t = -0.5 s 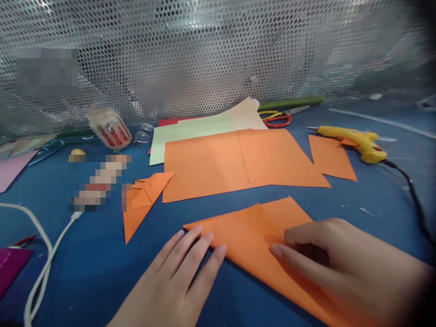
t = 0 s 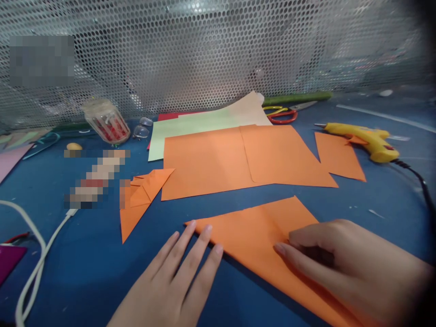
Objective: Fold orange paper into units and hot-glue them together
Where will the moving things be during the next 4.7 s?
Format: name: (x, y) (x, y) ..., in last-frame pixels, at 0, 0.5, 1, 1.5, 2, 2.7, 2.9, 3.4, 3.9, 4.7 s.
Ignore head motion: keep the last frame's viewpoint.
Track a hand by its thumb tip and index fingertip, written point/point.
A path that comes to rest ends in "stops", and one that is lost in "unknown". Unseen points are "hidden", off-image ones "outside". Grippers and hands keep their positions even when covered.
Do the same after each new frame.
left hand: (198, 282)/(219, 245) (200, 279)/(212, 244) (190, 276)/(209, 244) (187, 277)/(208, 244) (189, 275)/(210, 244) (191, 272)/(216, 248) (191, 273)/(216, 249) (197, 281)/(214, 247) (215, 318)/(218, 246) (224, 322)/(228, 256)
right hand: (273, 242)/(316, 274) (273, 244)/(318, 271) (270, 247)/(312, 268) (273, 246)/(323, 279) (273, 242)/(323, 277) (276, 241)/(321, 277) (276, 242)/(317, 277) (279, 243)/(311, 259) (283, 263)/(237, 264) (282, 299)/(232, 263)

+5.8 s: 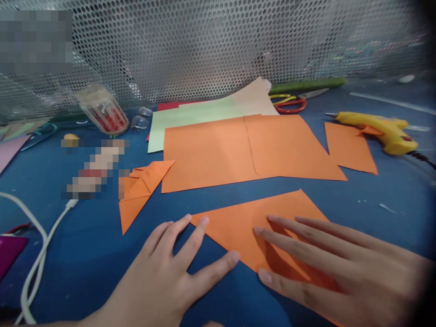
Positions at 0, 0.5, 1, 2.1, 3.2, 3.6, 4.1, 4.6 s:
orange paper sheet: (281, 245) (282, 246) (279, 245) (279, 256) (239, 240) (241, 220) (241, 218) (237, 219)
left hand: (217, 311)/(237, 255) (213, 312)/(239, 253) (209, 298)/(206, 251) (184, 265)/(227, 247) (239, 317)/(222, 201) (224, 228)/(217, 216) (211, 222)/(220, 200) (212, 221)/(226, 201)

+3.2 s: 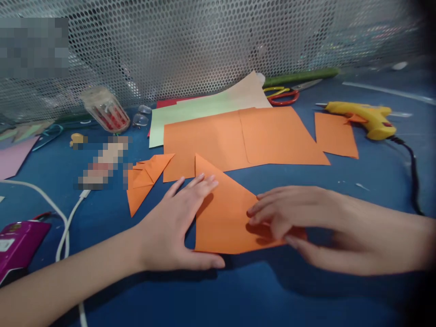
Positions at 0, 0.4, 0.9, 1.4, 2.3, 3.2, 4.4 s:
orange paper sheet: (230, 216) (233, 201) (233, 200) (230, 201) (228, 200) stops
left hand: (228, 272)/(216, 187) (217, 207)/(213, 200) (206, 204)/(215, 187) (208, 204)/(221, 187) (218, 202)/(219, 176) (219, 206)/(218, 176) (218, 212)/(223, 180)

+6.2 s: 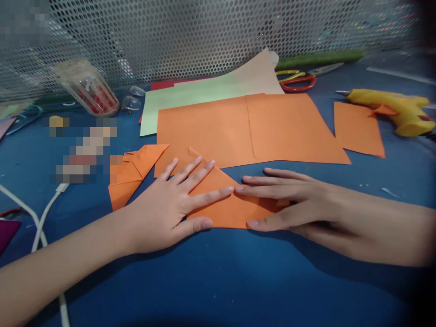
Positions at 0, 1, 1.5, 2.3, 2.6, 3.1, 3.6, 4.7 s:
left hand: (216, 224)/(232, 189) (216, 214)/(231, 189) (214, 212)/(229, 185) (218, 217)/(223, 169) (219, 218)/(228, 178) (218, 218)/(228, 179) (218, 217)/(229, 182) (217, 217)/(230, 186)
right hand: (277, 218)/(238, 230) (283, 226)/(251, 226) (283, 230)/(244, 194) (281, 231)/(243, 184) (280, 234)/(264, 225) (284, 241)/(262, 222) (284, 228)/(259, 209) (282, 216)/(258, 229)

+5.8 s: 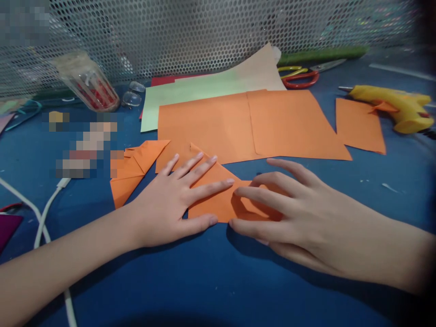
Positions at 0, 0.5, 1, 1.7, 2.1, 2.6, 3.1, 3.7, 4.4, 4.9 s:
orange paper sheet: (233, 200) (235, 199) (235, 200) (229, 198) (230, 197) (230, 197) (229, 198) (244, 210) (231, 241) (224, 242)
left hand: (219, 216)/(234, 180) (218, 216)/(233, 181) (220, 217)/(233, 182) (213, 199)/(227, 172) (214, 200)/(229, 173) (206, 186)/(221, 167) (203, 175)/(214, 156) (222, 200)/(217, 190) (217, 228)/(219, 200) (223, 229)/(219, 183)
right hand: (257, 224)/(227, 224) (309, 225)/(272, 227) (306, 219)/(272, 223) (230, 228)/(200, 222) (227, 234)/(202, 227) (229, 230)/(195, 227) (211, 228)/(198, 192) (218, 194)/(232, 193) (251, 178)/(232, 163) (261, 184)/(234, 172)

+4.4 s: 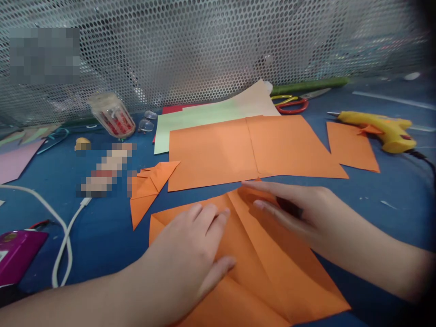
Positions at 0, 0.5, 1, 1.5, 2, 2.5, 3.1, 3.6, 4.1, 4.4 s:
orange paper sheet: (242, 259) (235, 260) (231, 258) stops
left hand: (228, 245)/(228, 217) (234, 246)/(227, 201) (240, 244)/(225, 200) (237, 238)/(228, 199) (237, 239)/(227, 199) (237, 241)/(229, 201) (238, 239)/(229, 202) (239, 239)/(230, 211) (239, 236)/(234, 211) (238, 238)/(236, 214)
right hand: (257, 197)/(238, 182) (266, 202)/(241, 190) (266, 208)/(239, 195) (271, 207)/(242, 195) (271, 208)/(242, 195) (270, 211)/(242, 196) (271, 212)/(240, 196) (271, 211)/(242, 195) (281, 214)/(246, 198) (281, 217)/(246, 200)

